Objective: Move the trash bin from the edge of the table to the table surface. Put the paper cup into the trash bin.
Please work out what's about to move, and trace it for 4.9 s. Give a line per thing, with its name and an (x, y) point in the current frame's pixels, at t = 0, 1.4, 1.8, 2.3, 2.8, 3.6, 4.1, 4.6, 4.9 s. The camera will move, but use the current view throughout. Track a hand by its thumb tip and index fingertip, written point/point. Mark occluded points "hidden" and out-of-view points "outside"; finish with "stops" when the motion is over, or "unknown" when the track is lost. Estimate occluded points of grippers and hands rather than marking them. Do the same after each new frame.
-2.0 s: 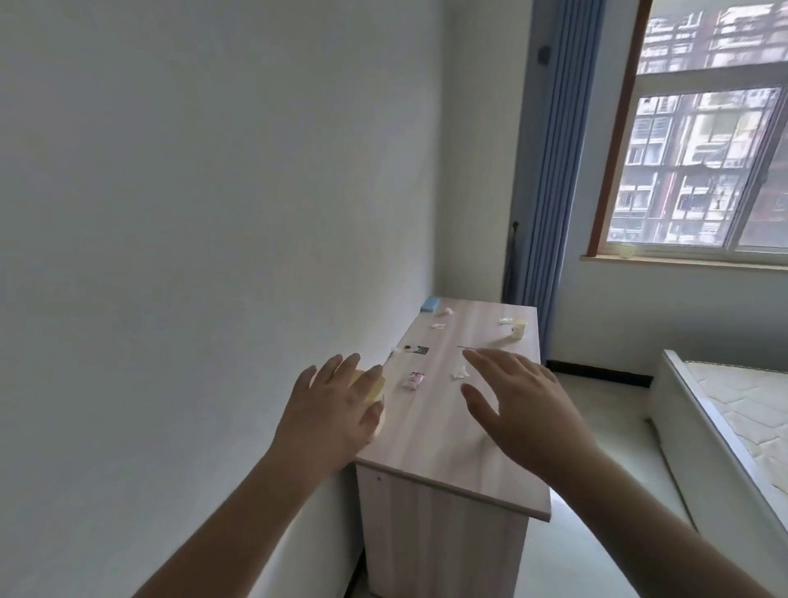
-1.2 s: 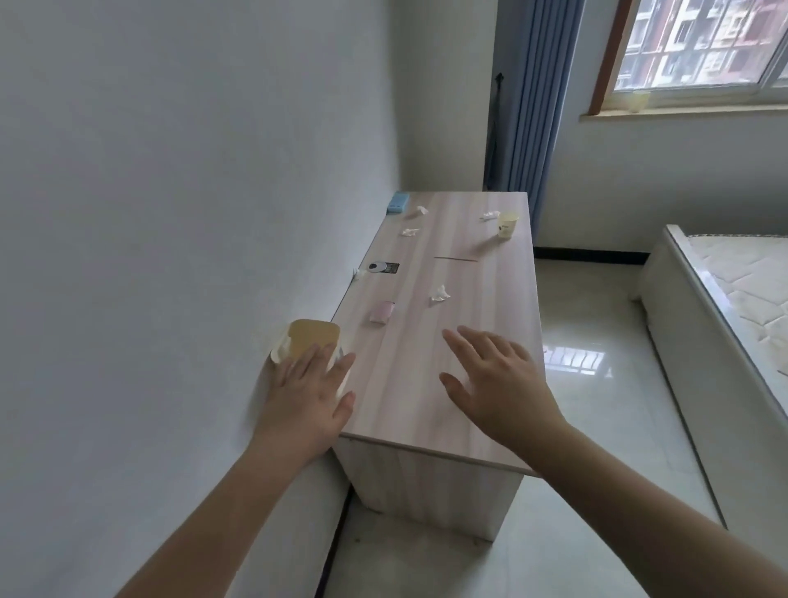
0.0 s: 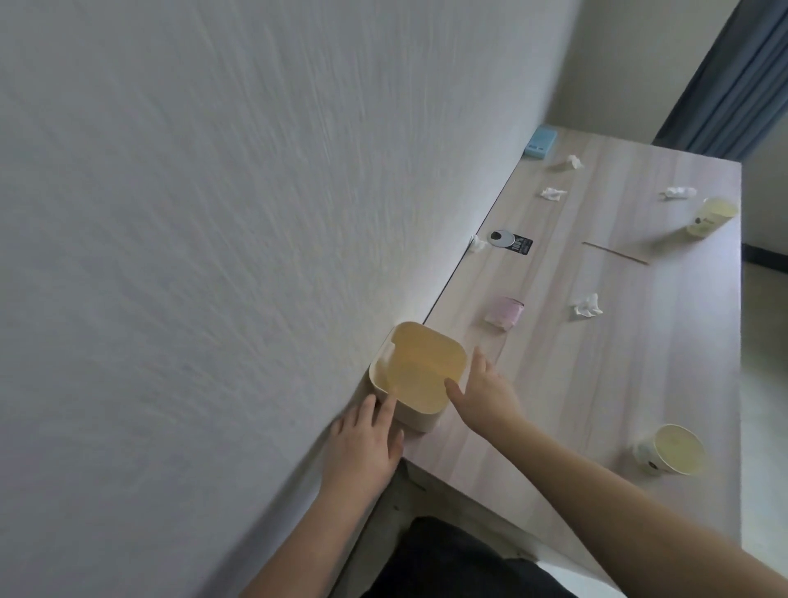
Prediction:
small yellow trash bin: (417, 374) (614, 496) (614, 499) (572, 456) (550, 422) (596, 411) (586, 415) (512, 369) (483, 345)
paper cup: (669, 451) (669, 451) (669, 451) (669, 451) (658, 434) (618, 423) (593, 429) (519, 387) (487, 360)
left hand: (400, 428)/(390, 386) (576, 470)/(561, 475) (588, 493)/(560, 491) (542, 447)/(520, 445) (519, 404)/(501, 411) (571, 397)/(546, 403) (562, 411)/(534, 416) (483, 360)/(467, 371) (454, 340)/(440, 351)
right hand: (447, 378)/(478, 345) (669, 509)/(656, 487) (683, 516)/(673, 484) (664, 444)/(706, 405) (643, 432)/(670, 407) (624, 444)/(630, 389) (657, 390)/(650, 358) (555, 327)/(547, 319) (509, 310)/(508, 301)

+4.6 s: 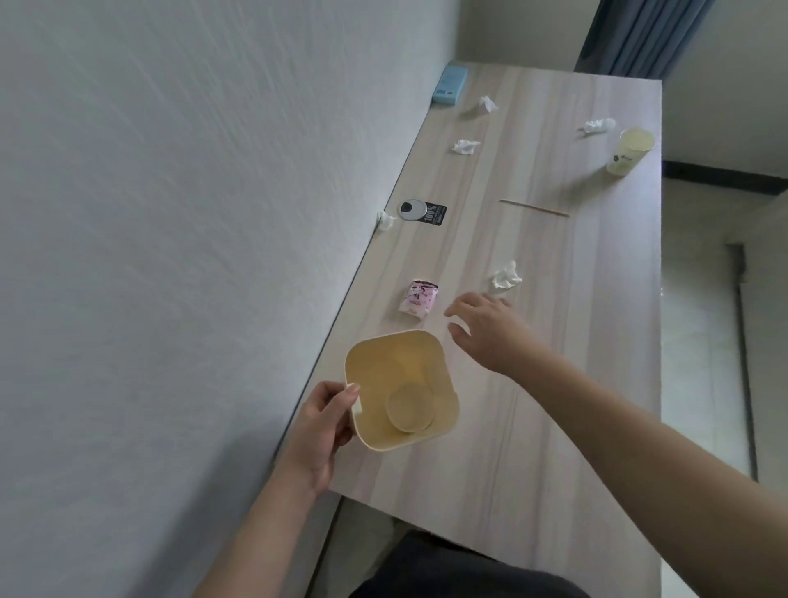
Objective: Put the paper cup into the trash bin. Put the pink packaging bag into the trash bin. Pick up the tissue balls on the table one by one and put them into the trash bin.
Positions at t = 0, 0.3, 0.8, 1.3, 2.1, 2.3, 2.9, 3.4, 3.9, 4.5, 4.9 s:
small yellow trash bin: (401, 388) (366, 365) (348, 368) (386, 372) (452, 425) (477, 453) outside outside outside outside outside
paper cup: (410, 408) (373, 382) (357, 383) (392, 390) (453, 451) (477, 483) outside outside outside outside outside
pink packaging bag: (419, 298) (413, 298) (416, 319) (466, 334) (453, 387) (467, 401) (551, 548) outside (781, 547) outside outside
left hand: (360, 391)/(353, 398) (327, 370)/(320, 380) (310, 376)/(303, 386) (348, 374)/(342, 384) (415, 415)/(407, 414) (439, 442)/(425, 438) outside/(547, 575) outside outside outside outside
right hand: (452, 324)/(447, 313) (414, 301)/(415, 289) (408, 320)/(421, 302) (458, 341)/(471, 341) (449, 405)/(463, 383) (461, 420)/(479, 413) outside outside outside outside outside

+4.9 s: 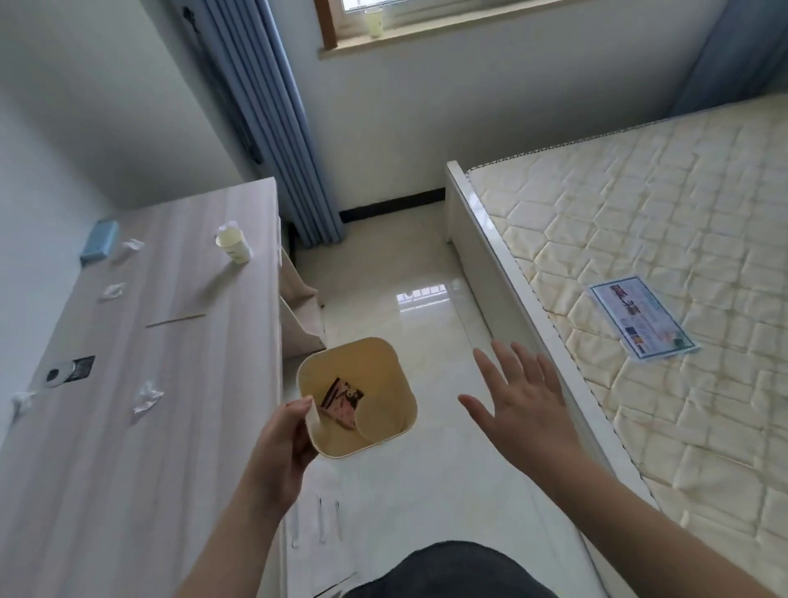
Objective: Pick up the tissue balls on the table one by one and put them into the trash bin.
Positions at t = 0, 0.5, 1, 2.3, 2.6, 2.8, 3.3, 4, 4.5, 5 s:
small yellow trash bin: (357, 397) (265, 364) (183, 351) (90, 449) (67, 463) (71, 472) (81, 461) (88, 443) (109, 415) (138, 377)
paper cup: (378, 417) (289, 376) (201, 363) (117, 424) (91, 437) (95, 448) (105, 442) (110, 434) (136, 401) (159, 371)
pink packaging bag: (341, 403) (250, 377) (164, 370) (78, 461) (47, 479) (52, 492) (65, 483) (74, 473) (91, 441) (124, 399)
white tissue ball: (148, 398) (148, 398) (148, 398) (148, 398) (138, 410) (155, 398) (193, 386) (123, 352) (145, 432) hidden
left hand: (313, 403)/(328, 411) (222, 377)/(241, 384) (139, 367)/(154, 384) (61, 486)/(83, 495) (34, 507)/(59, 519) (44, 523)/(69, 527) (52, 511)/(73, 515) (58, 490)/(81, 496) (82, 446)/(101, 458) (109, 408)/(123, 421)
right hand: (467, 390)/(482, 354) (355, 327)/(366, 298) (239, 311)/(240, 279) (141, 391)/(116, 400) (165, 393)/(134, 414) (174, 385)/(154, 403) (202, 376)/(176, 386) (115, 360)/(110, 357) (121, 420)/(103, 432) (136, 344)/(129, 354)

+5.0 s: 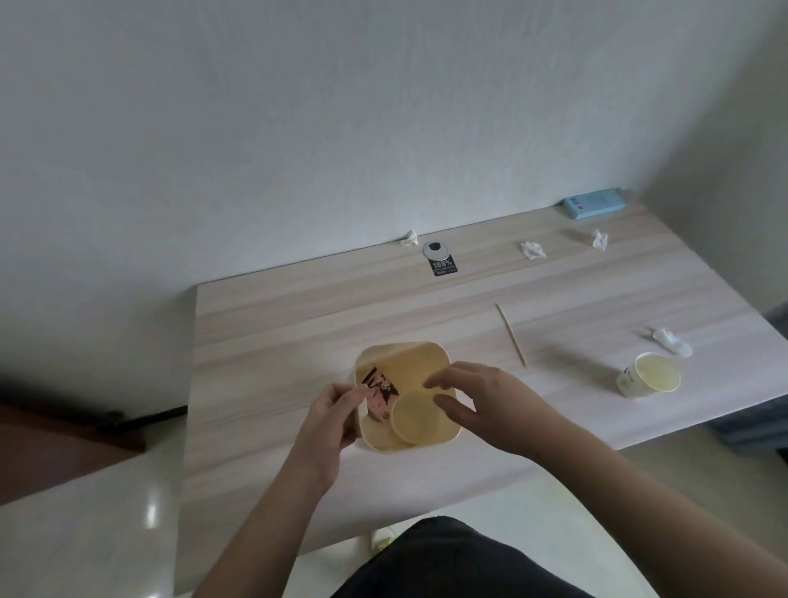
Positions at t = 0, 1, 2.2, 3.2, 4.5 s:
small yellow trash bin: (406, 396) (442, 373) (404, 273) (403, 280) (455, 339)
paper cup: (416, 417) (457, 395) (414, 280) (416, 291) (465, 359)
pink packaging bag: (379, 393) (418, 380) (383, 271) (386, 285) (431, 339)
white tissue ball: (410, 238) (410, 238) (410, 238) (435, 237) hidden
left hand: (364, 391)/(358, 400) (402, 374)/(392, 388) (371, 273)/(369, 292) (370, 283)/(371, 299) (419, 333)/(415, 345)
right hand: (436, 398)/(426, 387) (514, 338)/(502, 319) (420, 259)/(412, 243) (448, 239)/(441, 248) (549, 324)/(543, 323)

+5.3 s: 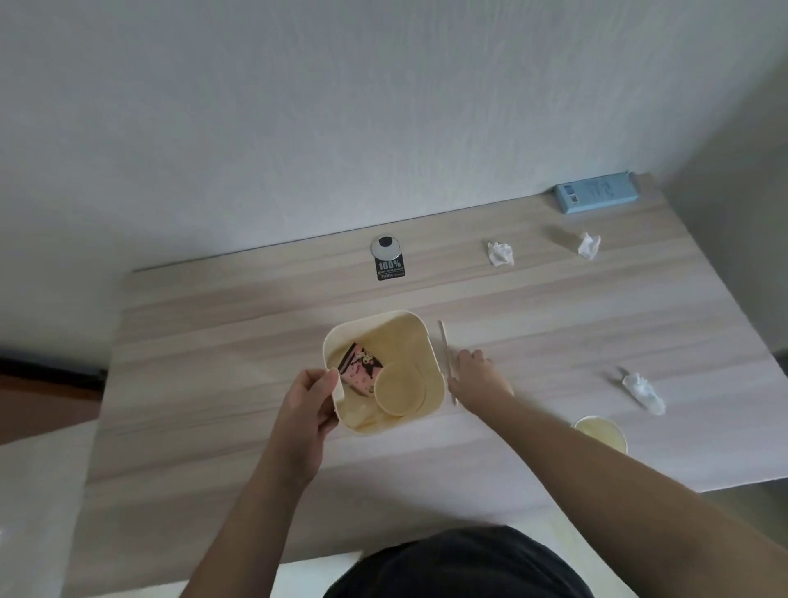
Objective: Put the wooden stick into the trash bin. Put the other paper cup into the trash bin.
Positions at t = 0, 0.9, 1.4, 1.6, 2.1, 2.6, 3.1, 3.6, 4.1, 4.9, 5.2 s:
small yellow trash bin: (384, 371) (382, 373) (390, 374) (391, 374) (391, 386) (390, 414) (409, 434) (482, 425) (530, 419) (570, 408) (573, 417)
paper cup: (400, 388) (398, 391) (393, 396) (397, 398) (405, 403) (399, 433) (413, 460) (484, 448) (534, 442) hidden hidden
pink packaging bag: (359, 369) (357, 377) (362, 375) (363, 374) (360, 384) (355, 404) (382, 422) (451, 411) (499, 408) (538, 393) (541, 399)
thin wooden stick: (447, 361) (480, 280) (427, 391) hidden hidden hidden hidden hidden hidden hidden hidden
paper cup: (600, 438) (600, 438) (600, 438) (600, 438) (600, 438) (600, 438) (600, 438) (600, 438) (636, 425) (595, 422) (587, 436)
left hand: (334, 377)/(334, 384) (336, 383)/(335, 390) (351, 382)/(345, 388) (349, 382)/(344, 388) (343, 392)/(340, 401) (340, 416)/(339, 419) (366, 423)/(365, 422) (439, 408)/(430, 414) (486, 404)/(480, 413) (529, 395)/(520, 404) (532, 401)/(521, 410)
right hand: (453, 374)/(464, 361) (470, 295)/(471, 299) (403, 391)/(395, 401) (387, 418)/(380, 413) (422, 378)/(419, 382) (462, 364)/(450, 371) (520, 453)/(518, 432) (557, 463)/(594, 391) (607, 444)/(631, 389) (579, 450)/(578, 374) (576, 452)/(571, 386)

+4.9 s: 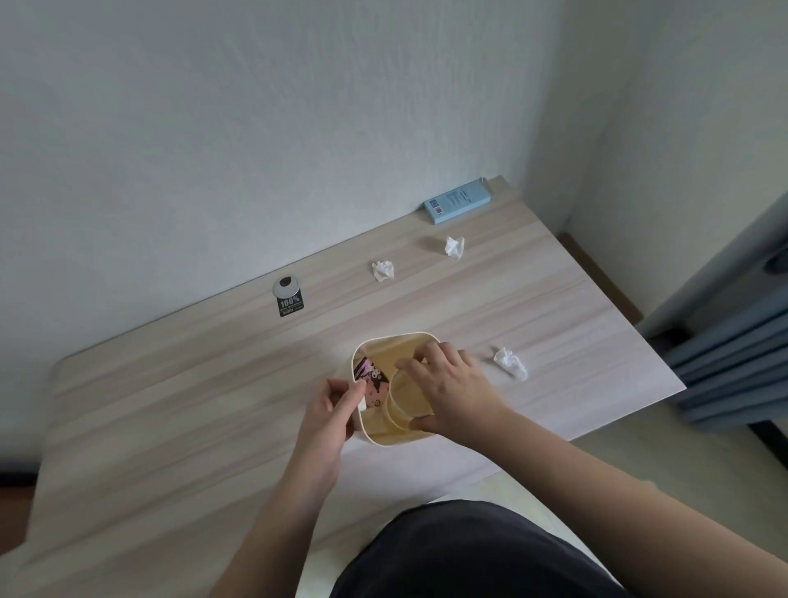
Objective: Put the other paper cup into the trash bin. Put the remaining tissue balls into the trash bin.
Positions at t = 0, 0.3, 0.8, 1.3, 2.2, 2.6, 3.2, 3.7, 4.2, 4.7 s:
small yellow trash bin: (400, 387) (401, 394) (364, 405) (347, 396) (429, 341) (435, 344) (380, 346) (323, 323) (326, 301) (363, 296)
pink packaging bag: (371, 381) (372, 385) (331, 384) (317, 383) (404, 344) (409, 350) (359, 357) (298, 330) (305, 308) (340, 299)
paper cup: (410, 393) (406, 407) (361, 420) (342, 413) (443, 355) (448, 359) (396, 357) (330, 331) (334, 308) (372, 302)
elongated white tissue wad: (510, 363) (510, 363) (510, 363) (510, 363) (504, 331) (502, 315) (430, 285) hidden hidden hidden
white tissue ball: (383, 270) (383, 270) (383, 270) (383, 270) (383, 270) (383, 270) (383, 270) (380, 272) (405, 274) hidden
left hand: (361, 384)/(358, 393) (360, 388)/(358, 399) (326, 397)/(319, 407) (305, 386)/(304, 395) (386, 343)/(391, 351) (394, 348)/(397, 356) (344, 358)/(343, 371) (286, 330)/(289, 342) (290, 305)/(296, 320) (326, 299)/(330, 311)
right hand: (408, 421)/(396, 357) (403, 423)/(395, 368) (394, 424)/(365, 396) (445, 378)/(438, 370) (522, 368)/(509, 367) (507, 317)/(496, 319) (439, 283)/(428, 282) (379, 273)/(380, 272) (406, 264)/(398, 254) (456, 260)/(454, 258)

